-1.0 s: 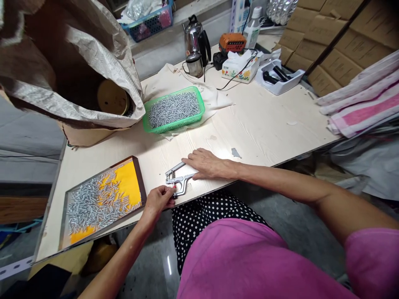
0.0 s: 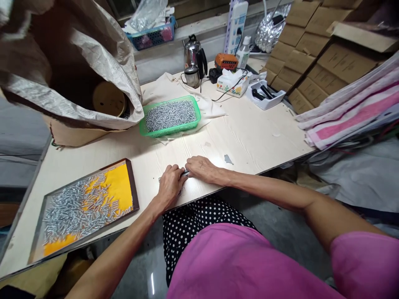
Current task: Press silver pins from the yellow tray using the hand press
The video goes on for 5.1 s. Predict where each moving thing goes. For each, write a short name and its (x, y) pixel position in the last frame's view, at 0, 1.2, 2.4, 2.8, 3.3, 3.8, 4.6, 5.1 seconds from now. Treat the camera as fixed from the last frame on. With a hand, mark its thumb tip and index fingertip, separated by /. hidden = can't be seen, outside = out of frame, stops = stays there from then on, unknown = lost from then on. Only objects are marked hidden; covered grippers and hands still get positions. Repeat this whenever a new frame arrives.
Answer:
silver hand press pliers: (184, 175) (169, 182) (172, 189) (175, 187) (174, 186) (174, 185) (174, 185) (183, 180)
small silver pin: hidden hidden hidden (138, 182) (166, 195) (167, 196) (167, 198) hidden
left hand: (185, 174)/(185, 174) (116, 196)/(120, 191) (118, 180)/(122, 180) (136, 185)/(138, 183) (168, 192)/(165, 199) (172, 194)/(164, 203) (170, 195)/(164, 203) (185, 184)/(182, 168)
right hand: (187, 174)/(188, 171) (165, 198)/(169, 201) (182, 176)/(172, 170) (184, 188)/(183, 185) (183, 186)/(186, 186) (183, 187)/(186, 187) (186, 183)/(175, 169) (191, 184)/(184, 166)

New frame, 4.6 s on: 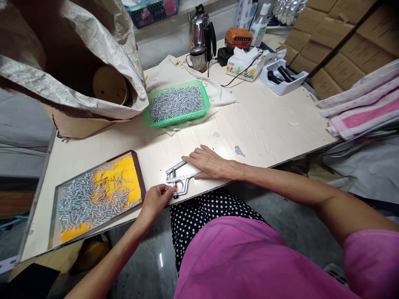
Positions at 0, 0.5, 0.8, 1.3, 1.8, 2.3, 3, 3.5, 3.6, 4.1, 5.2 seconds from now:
silver hand press pliers: (181, 178) (190, 172) (189, 168) (182, 175) (176, 177) (176, 177) (180, 176) stops
left hand: (178, 187)/(172, 195) (193, 176)/(189, 160) (191, 170)/(188, 169) (209, 205)/(206, 185) (123, 195)/(126, 188) (126, 182)/(130, 185) (175, 184)/(171, 191) (179, 187)/(173, 193) (179, 188)/(173, 194) (181, 190)/(169, 200) (187, 192)/(175, 198)
right hand: (194, 176)/(183, 160) (199, 176)/(191, 157) (195, 167)/(196, 167) (185, 166)/(180, 163) (171, 190)/(174, 192) (160, 112)/(152, 104) (194, 173)/(196, 174) (194, 172)/(196, 175) (194, 172)/(196, 175) (197, 172)/(197, 177) (183, 159)/(186, 156)

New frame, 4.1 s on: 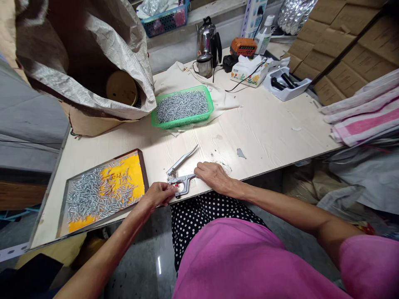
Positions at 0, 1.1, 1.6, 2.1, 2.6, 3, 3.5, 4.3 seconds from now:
silver hand press pliers: (183, 179) (184, 179) (184, 179) (192, 173) (190, 164) (182, 163) (178, 170) (182, 172)
left hand: (183, 188)/(172, 197) (188, 190)/(177, 196) (190, 190)/(179, 196) (195, 177)/(193, 162) (195, 162)/(192, 160) (196, 168)/(194, 158) (210, 181)/(207, 169) (136, 165)/(138, 169)
right hand: (199, 172)/(199, 177) (186, 159)/(189, 156) (199, 178)/(188, 158) (200, 179)/(195, 161) (193, 162)/(196, 159) (195, 158)/(194, 149) (178, 165)/(177, 165) (171, 112)/(163, 100)

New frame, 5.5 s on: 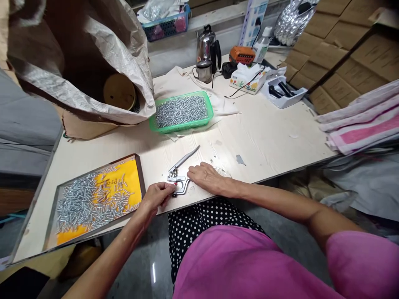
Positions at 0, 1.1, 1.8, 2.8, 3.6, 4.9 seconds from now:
silver hand press pliers: (181, 179) (182, 181) (191, 180) (182, 185) stops
left hand: (180, 185)/(173, 191) (183, 191)/(174, 195) (196, 183)/(194, 165) (218, 199)/(213, 179) (143, 184)/(147, 181) (181, 193)/(175, 199)
right hand: (192, 177)/(192, 181) (196, 183)/(185, 156) (200, 186)/(190, 164) (192, 155)/(192, 152) (161, 130)/(161, 132) (196, 180)/(195, 184)

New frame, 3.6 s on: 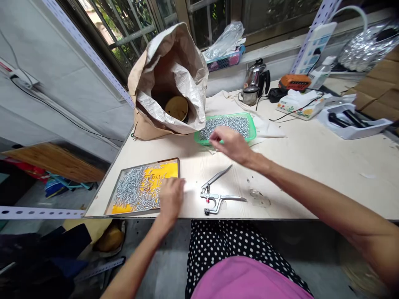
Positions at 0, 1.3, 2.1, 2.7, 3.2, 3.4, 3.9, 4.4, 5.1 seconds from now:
silver hand press pliers: (215, 196) (217, 196) (218, 197) (225, 197) (229, 190) (230, 190) (218, 195) (213, 192) (213, 192)
left hand: (184, 183)/(186, 182) (215, 202)/(207, 207) (216, 206)/(208, 210) (224, 203)/(221, 188) (228, 194)/(226, 190) (227, 193)/(225, 184) (248, 225)/(247, 201) (230, 235)/(234, 230) (164, 179)/(163, 182)
right hand: (211, 141)/(209, 142) (230, 195)/(227, 198) (229, 202)/(220, 173) (229, 200)/(222, 179) (230, 193)/(231, 191) (231, 194)/(232, 185) (227, 168)/(226, 167) (202, 204)/(205, 205) (217, 164)/(214, 160)

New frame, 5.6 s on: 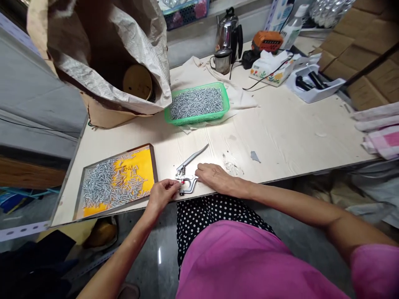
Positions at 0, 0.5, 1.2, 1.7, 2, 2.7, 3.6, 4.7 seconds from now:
silver hand press pliers: (189, 178) (190, 177) (190, 178) (198, 176) (201, 172) (190, 175) (185, 178) (190, 175)
left hand: (185, 182)/(181, 187) (188, 184)/(181, 190) (190, 187)/(181, 193) (201, 180)/(198, 163) (202, 175)/(201, 159) (218, 188)/(216, 170) (136, 171)/(137, 173) (185, 181)/(180, 186)
right hand: (199, 176)/(200, 180) (201, 175)/(200, 179) (201, 181)/(193, 157) (200, 180)/(193, 158) (208, 173)/(206, 162) (207, 154)/(204, 149) (169, 150)/(169, 152) (204, 175)/(200, 177)

